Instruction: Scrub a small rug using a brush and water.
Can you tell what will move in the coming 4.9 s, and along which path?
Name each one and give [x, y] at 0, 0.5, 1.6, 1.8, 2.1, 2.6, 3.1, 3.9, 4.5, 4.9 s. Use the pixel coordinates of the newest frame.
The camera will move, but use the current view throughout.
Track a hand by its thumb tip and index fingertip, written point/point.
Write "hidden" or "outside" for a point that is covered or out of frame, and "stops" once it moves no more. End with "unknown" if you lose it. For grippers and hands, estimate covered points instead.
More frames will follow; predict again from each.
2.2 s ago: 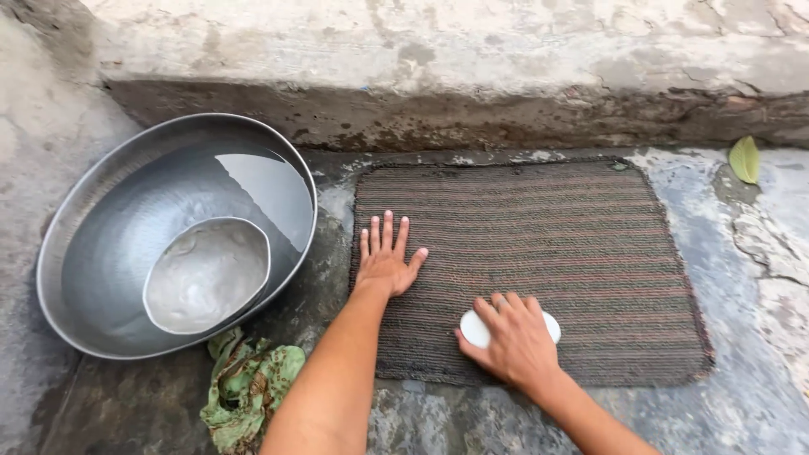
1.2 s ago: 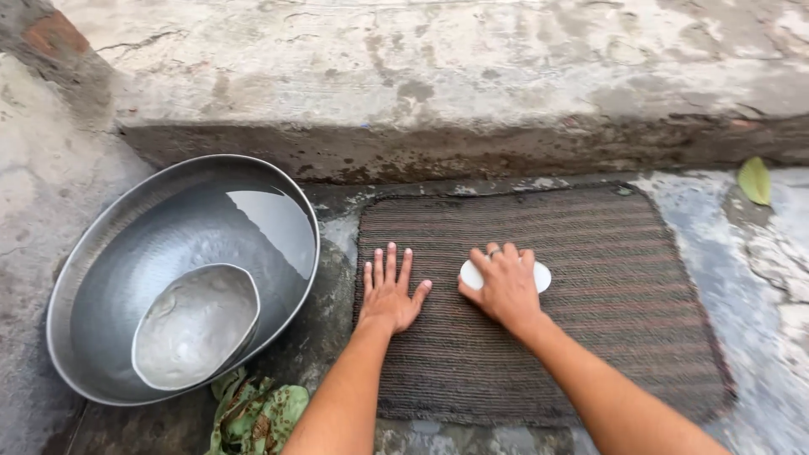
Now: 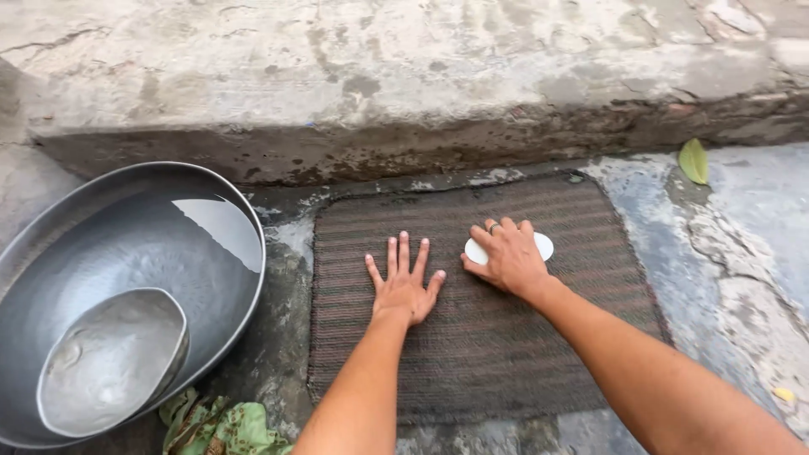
white oval scrub brush: [508, 249] [543, 319] [575, 273] [590, 283] [586, 257] [585, 206] [620, 259] [621, 264] [670, 381] [633, 272]
left hand: [441, 270]/[423, 238] [442, 273]/[424, 242] [445, 273]/[429, 242] [479, 266]/[454, 235] [519, 274]/[492, 230] [538, 208]/[537, 187] [559, 213]/[551, 190] [563, 211]/[571, 189] [566, 227]/[576, 205] [513, 253]/[519, 226]
right hand: [462, 257]/[476, 229] [493, 338]/[505, 309] [524, 282]/[540, 258] [536, 283]/[557, 264] [532, 256]/[550, 236] [544, 216]/[556, 195] [569, 268]/[585, 248] [569, 272]/[581, 254] [609, 382]/[622, 361] [574, 264]/[591, 244]

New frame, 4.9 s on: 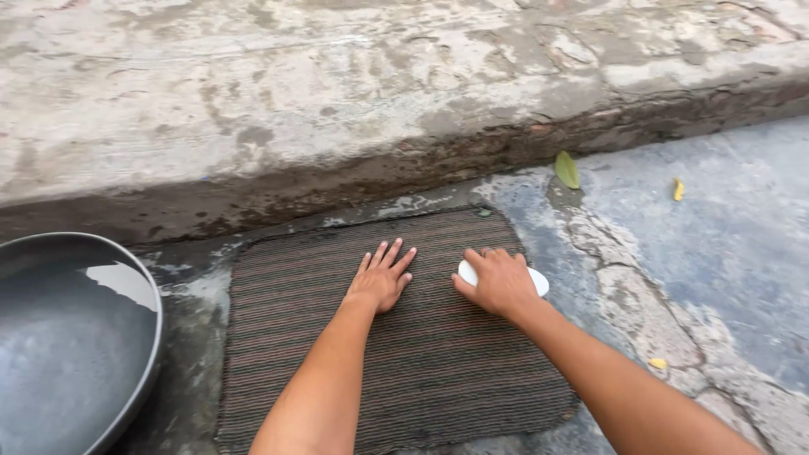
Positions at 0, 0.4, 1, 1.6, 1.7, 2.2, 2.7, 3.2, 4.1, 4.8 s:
white oval scrub brush: [503, 278] [463, 267] [480, 340] [381, 270] [377, 262] [405, 339] [360, 308] [368, 382] [363, 325] [360, 344]
left hand: [409, 275]/[413, 249] [397, 279]/[393, 251] [372, 300]/[366, 271] [318, 315]/[304, 281] [317, 312]/[304, 278] [324, 306]/[313, 276] [305, 306]/[309, 278] [319, 309]/[308, 279] [318, 315]/[307, 281] [301, 295]/[306, 266]
right hand: [454, 278]/[469, 258] [422, 270]/[438, 252] [428, 341]/[443, 316] [343, 285]/[354, 267] [340, 282]/[348, 261] [360, 352]/[378, 332] [311, 312]/[330, 292] [317, 387]/[334, 359] [319, 332]/[337, 303] [335, 364]/[334, 310]

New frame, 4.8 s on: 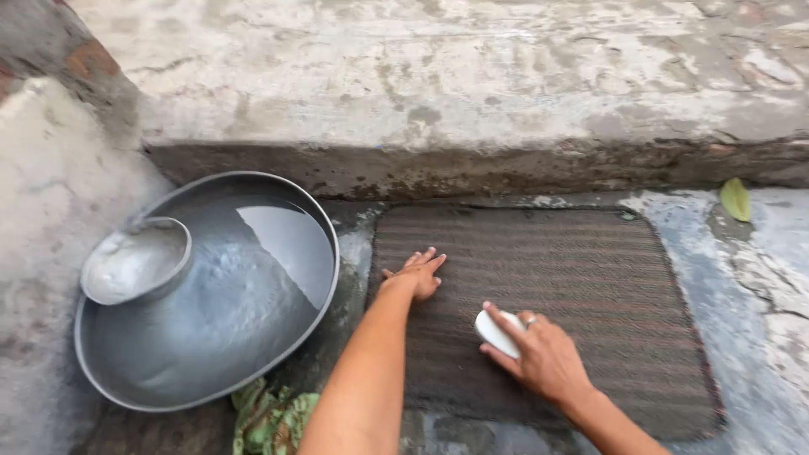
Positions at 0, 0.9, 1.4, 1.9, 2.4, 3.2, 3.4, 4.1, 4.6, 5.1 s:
white oval scrub brush: [512, 336] [439, 359] [442, 303] [413, 265] [403, 373] [442, 255] [436, 284] [482, 270] [493, 242] [505, 355]
left hand: [438, 282]/[443, 256] [448, 244]/[429, 236] [432, 219]/[422, 217] [437, 215]/[418, 241] [440, 255]/[417, 228] [427, 226]/[416, 222] [433, 231]/[417, 223] [434, 242]/[449, 219] [452, 241]/[455, 221] [468, 256]/[456, 236]
right hand: [487, 349]/[487, 300] [423, 369]/[429, 324] [422, 315]/[433, 277] [382, 264]/[393, 245] [367, 386]/[376, 348] [417, 263]/[433, 239] [412, 290]/[429, 264] [461, 283]/[459, 246] [463, 250]/[472, 220] [462, 361]/[473, 322]

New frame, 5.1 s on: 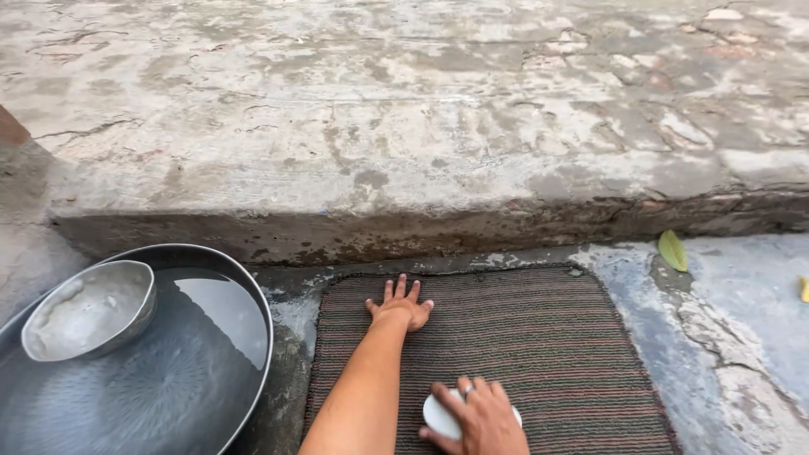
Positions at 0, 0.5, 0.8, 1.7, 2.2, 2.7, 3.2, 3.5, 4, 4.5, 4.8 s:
white oval scrub brush: [471, 416] [500, 332] [505, 305] [537, 431] [545, 287] [591, 402] [620, 366] [618, 324] [656, 423] [660, 390] [616, 273]
left hand: [428, 302]/[416, 280] [459, 279]/[453, 268] [482, 272]/[463, 270] [492, 295]/[464, 278] [489, 289]/[462, 271] [487, 295]/[462, 277] [528, 255]/[499, 270] [589, 294]/[572, 295] [602, 306]/[576, 300] [597, 294]/[576, 294] [565, 286]/[548, 280]
right hand: [426, 427]/[436, 379] [454, 343]/[485, 321] [467, 313]/[487, 296] [521, 416]/[520, 403] [505, 284]/[531, 278] [545, 413]/[564, 378] [579, 374]/[594, 340] [572, 323]/[591, 309] [609, 430]/[631, 403] [620, 391]/[639, 369] [575, 260]/[599, 256]

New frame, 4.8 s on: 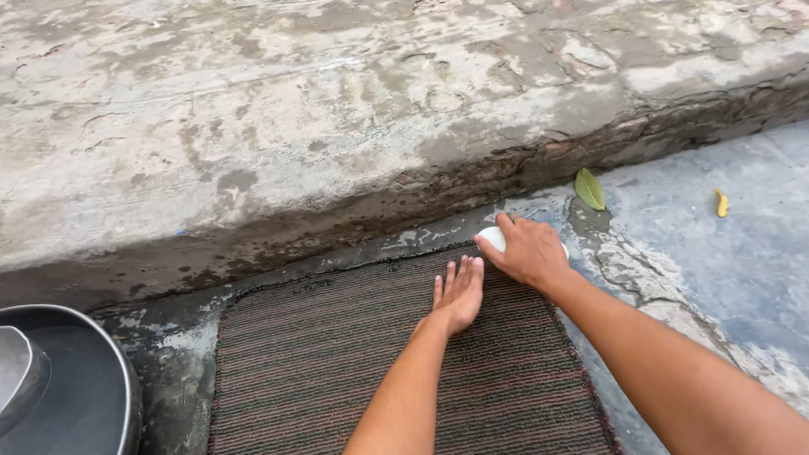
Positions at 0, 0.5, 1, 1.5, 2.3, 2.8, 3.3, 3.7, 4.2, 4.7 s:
white oval scrub brush: [522, 246] [546, 311] [532, 304] [497, 310] [513, 405] [488, 307] [515, 392] [507, 344] [500, 382] [508, 381]
left hand: [479, 265]/[468, 258] [481, 263]/[470, 255] [436, 297]/[413, 281] [454, 272]/[444, 266] [468, 299]/[452, 284] [450, 287]/[439, 286] [472, 310]/[452, 297] [457, 293]/[447, 291] [457, 291]/[445, 285] [463, 288]/[446, 277]
right hand: [478, 239]/[505, 229] [497, 309]/[522, 298] [488, 339]/[510, 289] [472, 327]/[466, 276] [486, 428]/[474, 366] [458, 319]/[483, 293] [508, 390]/[502, 372] [474, 364]/[492, 326] [478, 396]/[485, 354] [480, 404]/[487, 353]

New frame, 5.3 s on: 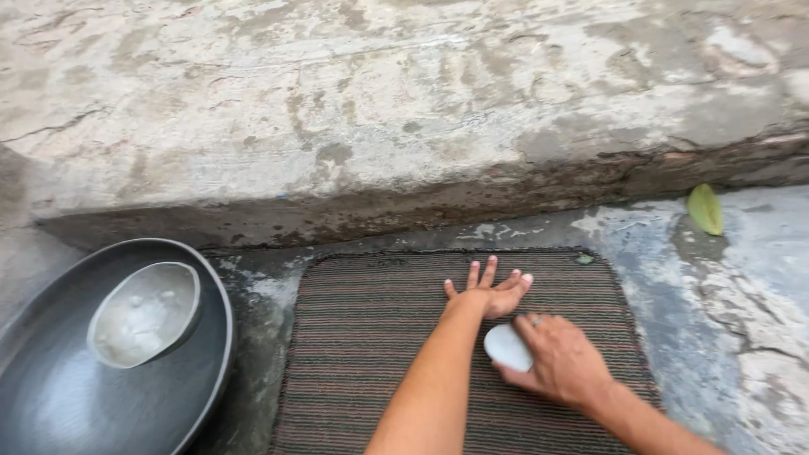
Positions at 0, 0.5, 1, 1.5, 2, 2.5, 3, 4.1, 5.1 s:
white oval scrub brush: [528, 351] [550, 443] [533, 342] [535, 424] [535, 298] [525, 336] [529, 432] [544, 322] [480, 300]
left hand: [532, 284]/[517, 274] [533, 287]/[511, 271] [516, 269]/[501, 264] [529, 291]/[506, 271] [508, 259]/[484, 273] [514, 282]/[490, 273] [517, 287]/[491, 270] [517, 279]/[504, 279] [430, 278]/[430, 268]
right hand: [502, 363]/[519, 322] outside/[532, 410] [500, 352]/[524, 307] [506, 437]/[526, 383] [504, 310]/[530, 281] [494, 347]/[520, 311] [496, 452]/[515, 397] [506, 330]/[520, 291] [442, 307]/[462, 271]

